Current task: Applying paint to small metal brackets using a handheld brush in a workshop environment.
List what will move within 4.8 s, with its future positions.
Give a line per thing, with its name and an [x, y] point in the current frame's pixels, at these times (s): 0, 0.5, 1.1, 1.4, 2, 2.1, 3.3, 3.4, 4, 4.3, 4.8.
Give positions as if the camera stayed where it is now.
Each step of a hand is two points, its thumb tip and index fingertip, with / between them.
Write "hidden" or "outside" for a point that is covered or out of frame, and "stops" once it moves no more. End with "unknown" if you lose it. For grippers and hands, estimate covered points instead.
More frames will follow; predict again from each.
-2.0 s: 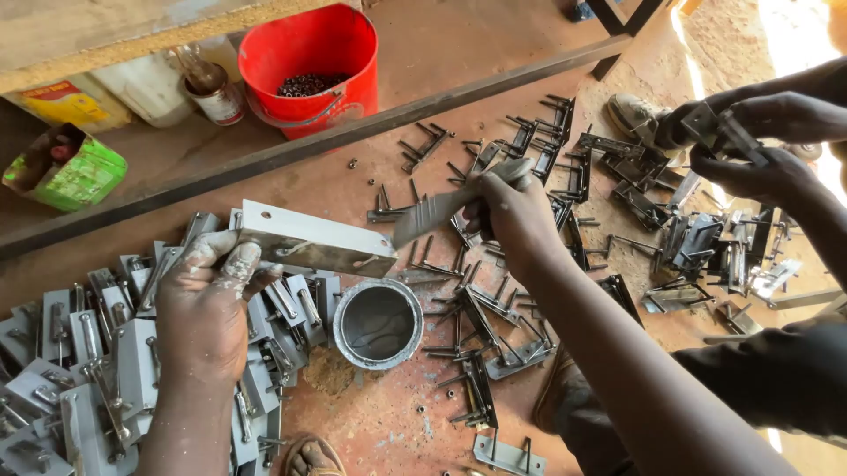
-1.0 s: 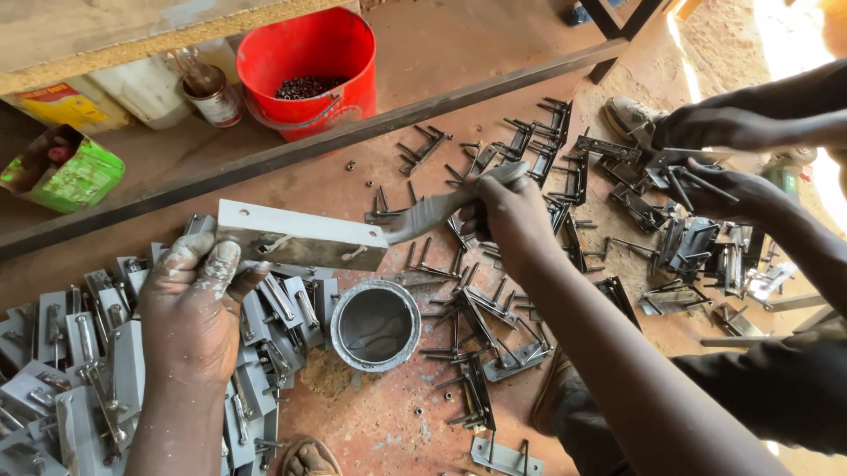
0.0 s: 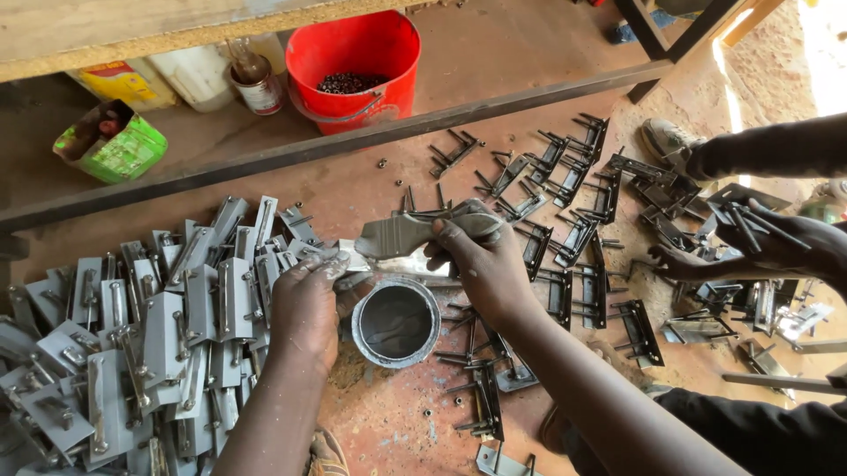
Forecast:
paint brush: [426, 231] [437, 236] [435, 216] [496, 218] [489, 199] [448, 201] [507, 202] [514, 198] [459, 204] [516, 218] [471, 283]
metal angle bracket: [390, 262] [379, 249] [403, 265] [358, 239] [357, 233] [388, 244] [355, 230] [357, 233] [422, 275] [371, 249] [386, 248]
left hand: [346, 256]/[347, 250] [324, 251]/[325, 245] [349, 266]/[350, 258] [296, 244]/[296, 236] [297, 243]/[297, 236] [334, 247]/[337, 238] [297, 242]/[302, 234] [310, 243]/[310, 235] [378, 272]/[385, 266] [310, 249]/[316, 238] [328, 246]/[335, 236]
right hand: [434, 225]/[426, 235] [448, 223]/[440, 237] [444, 209]/[442, 220] [502, 209]/[495, 224] [496, 186]/[486, 203] [466, 188]/[455, 202] [516, 193]/[508, 204] [521, 185]/[515, 198] [483, 185]/[472, 193] [515, 205]/[514, 221] [477, 299]/[477, 297]

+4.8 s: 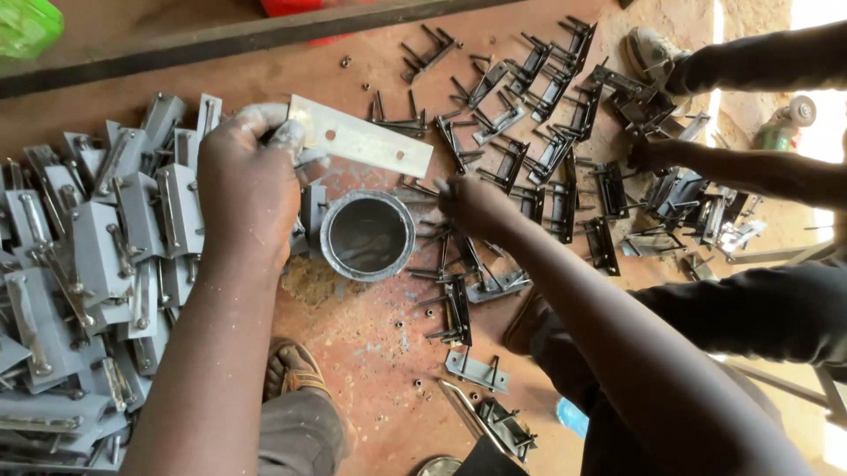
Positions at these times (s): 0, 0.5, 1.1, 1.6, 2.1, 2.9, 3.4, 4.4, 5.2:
paint brush: [447, 193] [449, 278] [440, 265] [402, 338] [423, 307] [503, 190] [480, 194] [478, 171] [495, 212]
metal angle bracket: [360, 138] [357, 147] [390, 167] [369, 164] [333, 145] [379, 174] [362, 174] [397, 194] [400, 226]
two-pronged U-bolt: hidden hidden hidden [388, 344] [399, 303] [439, 151] [419, 161] [433, 177] [442, 210]
two-pronged U-bolt: hidden hidden hidden [372, 327] [357, 341] stops
left hand: [290, 131]/[298, 121] [306, 139]/[321, 128] [344, 161]/[362, 159] [318, 158]/[340, 149] [275, 127]/[291, 114] [331, 145]/[339, 135] [313, 145]/[323, 136] [364, 158]/[377, 147] [379, 184]/[392, 167]
right hand: [453, 210]/[452, 208] [447, 286]/[447, 282] [444, 263]/[443, 265] [388, 332]/[389, 340] [424, 304]/[425, 297] [451, 155]/[453, 177] [428, 171]/[433, 189] [431, 171]/[441, 165] [446, 219]/[439, 215]

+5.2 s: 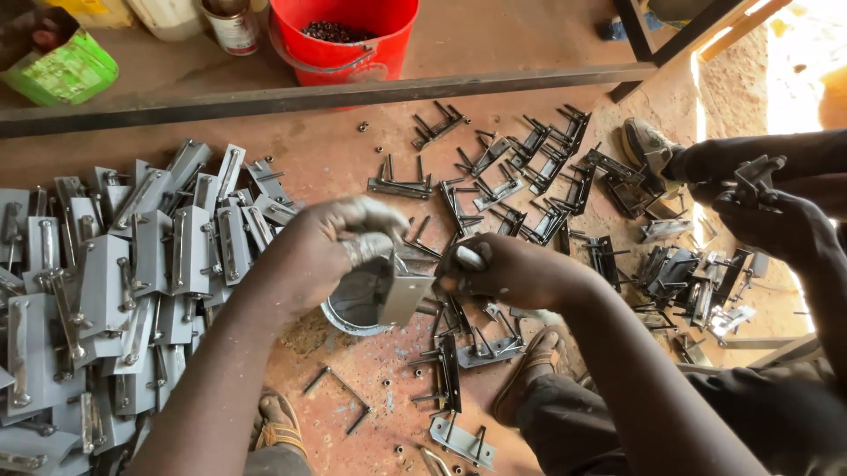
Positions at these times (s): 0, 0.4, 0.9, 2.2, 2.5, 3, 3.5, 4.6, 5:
paint brush: [492, 278] [467, 296] [456, 309] [446, 255] [416, 268] [407, 276] [417, 273] [539, 166] [499, 188]
metal angle bracket: [404, 284] [431, 230] [414, 230] [342, 270] [348, 269] [350, 273] [349, 271] [373, 207] [316, 158]
two-pronged U-bolt: [443, 271] [452, 260] [427, 270] hidden hidden hidden hidden hidden [344, 139]
left hand: [388, 244]/[401, 230] [365, 267]/[370, 279] [426, 225]/[434, 272] [331, 292]/[309, 295] [342, 289]/[317, 300] [342, 285]/[319, 303] [339, 275]/[314, 298] [396, 235]/[377, 218] [362, 229]/[279, 129]
right hand: [446, 280]/[440, 275] [440, 242]/[436, 243] [423, 247]/[425, 251] [452, 220]/[446, 249] [427, 277]/[423, 262] [416, 285]/[415, 266] [419, 290]/[415, 275] [567, 151]/[558, 174] [535, 168]/[522, 189]

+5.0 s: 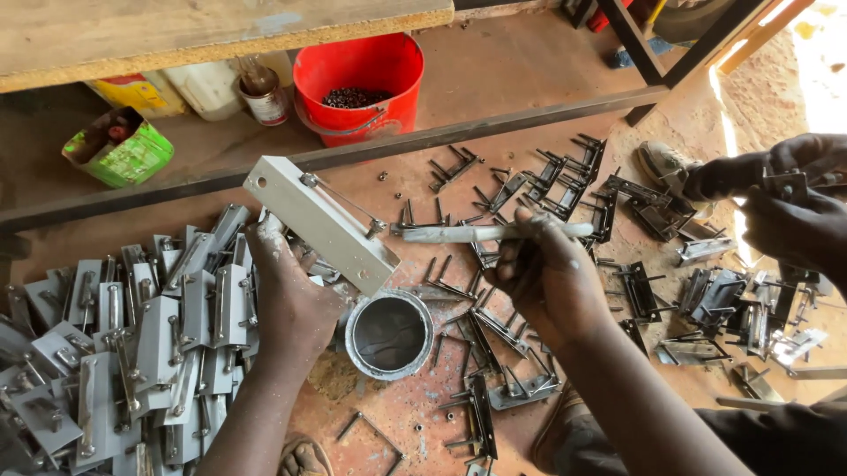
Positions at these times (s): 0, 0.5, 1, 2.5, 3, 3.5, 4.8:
paint brush: [492, 233] [464, 250] [478, 254] [483, 223] [470, 293] [409, 417] [522, 312]
metal angle bracket: [320, 222] [313, 221] [313, 224] [336, 236] [282, 220] [314, 266] [374, 256]
two-pronged U-bolt: [344, 202] [346, 196] [343, 198] [364, 213] [311, 206] hidden hidden
two-pronged U-bolt: [379, 435] [379, 435] [379, 435] [379, 435] [379, 435] [391, 445] [486, 253]
left hand: [365, 281]/[287, 201] [368, 271]/[286, 196] [365, 270]/[290, 197] [347, 293]/[303, 221] [296, 274]/[257, 234] [303, 316]/[280, 263] [366, 310]/[338, 242]
right hand: [523, 212]/[515, 232] [486, 237]/[488, 251] [499, 236]/[501, 243] [505, 217]/[507, 225] [469, 273]/[468, 281] [400, 427]/[412, 417] [488, 264]/[483, 276]

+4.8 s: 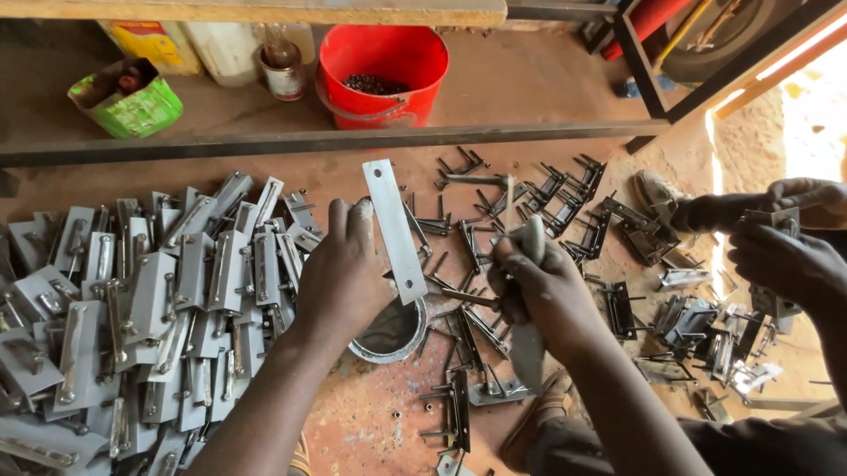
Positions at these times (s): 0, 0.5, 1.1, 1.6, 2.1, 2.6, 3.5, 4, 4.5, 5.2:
paint brush: [529, 297] [506, 311] [497, 311] [495, 316] [487, 310] [495, 320] hidden hidden hidden [457, 408]
metal angle bracket: [394, 231] [417, 255] [419, 260] [423, 267] [437, 273] [437, 295] [332, 370] hidden hidden hidden
two-pronged U-bolt: [507, 238] [484, 248] [468, 253] [470, 259] [445, 268] [435, 292] [312, 375] hidden hidden hidden
left hand: [379, 282]/[362, 213] [395, 300]/[390, 236] [392, 303]/[394, 236] [395, 310]/[403, 241] [394, 310]/[417, 245] [397, 322]/[408, 292] [465, 256]/[456, 244] unknown
right hand: [504, 250]/[497, 262] [468, 258]/[468, 272] [458, 259]/[461, 274] [459, 266]/[459, 275] [422, 287]/[453, 265] [445, 311]/[451, 313] [293, 412]/[257, 392] outside [358, 406]/[360, 408] [452, 413]/[458, 420]

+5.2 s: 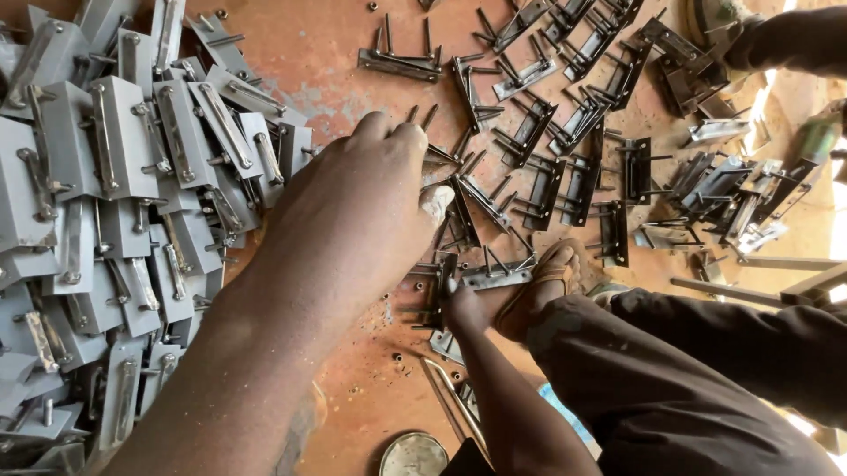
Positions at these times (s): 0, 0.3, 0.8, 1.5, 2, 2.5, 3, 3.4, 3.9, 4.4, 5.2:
paint brush: [451, 294] [417, 290] [486, 252] [437, 161] [411, 164] [395, 165] [454, 142] [518, 103] [469, 63] [476, 52] [613, 13]
metal angle bracket: [446, 288] [410, 298] [483, 196] [341, 20] outside outside outside outside [385, 50] [399, 51] outside
two-pronged U-bolt: [423, 301] [390, 306] [383, 275] stops
left hand: [417, 208]/[411, 175] [412, 194]/[418, 167] [410, 186]/[405, 162] [323, 30]/[338, 48] outside outside/[217, 19] outside/[225, 8] [222, 37]/[238, 54] [287, 90]/[312, 104] [302, 85]/[313, 98] [242, 43]/[256, 63]
right hand: [446, 300]/[452, 305] [414, 280]/[427, 291] [481, 202]/[488, 206] [396, 108]/[392, 111] [357, 185]/[357, 182] [390, 194]/[380, 171] [497, 105]/[467, 138] [575, 66]/[540, 96] [525, 36]/[507, 53] [526, 18]/[517, 33] outside

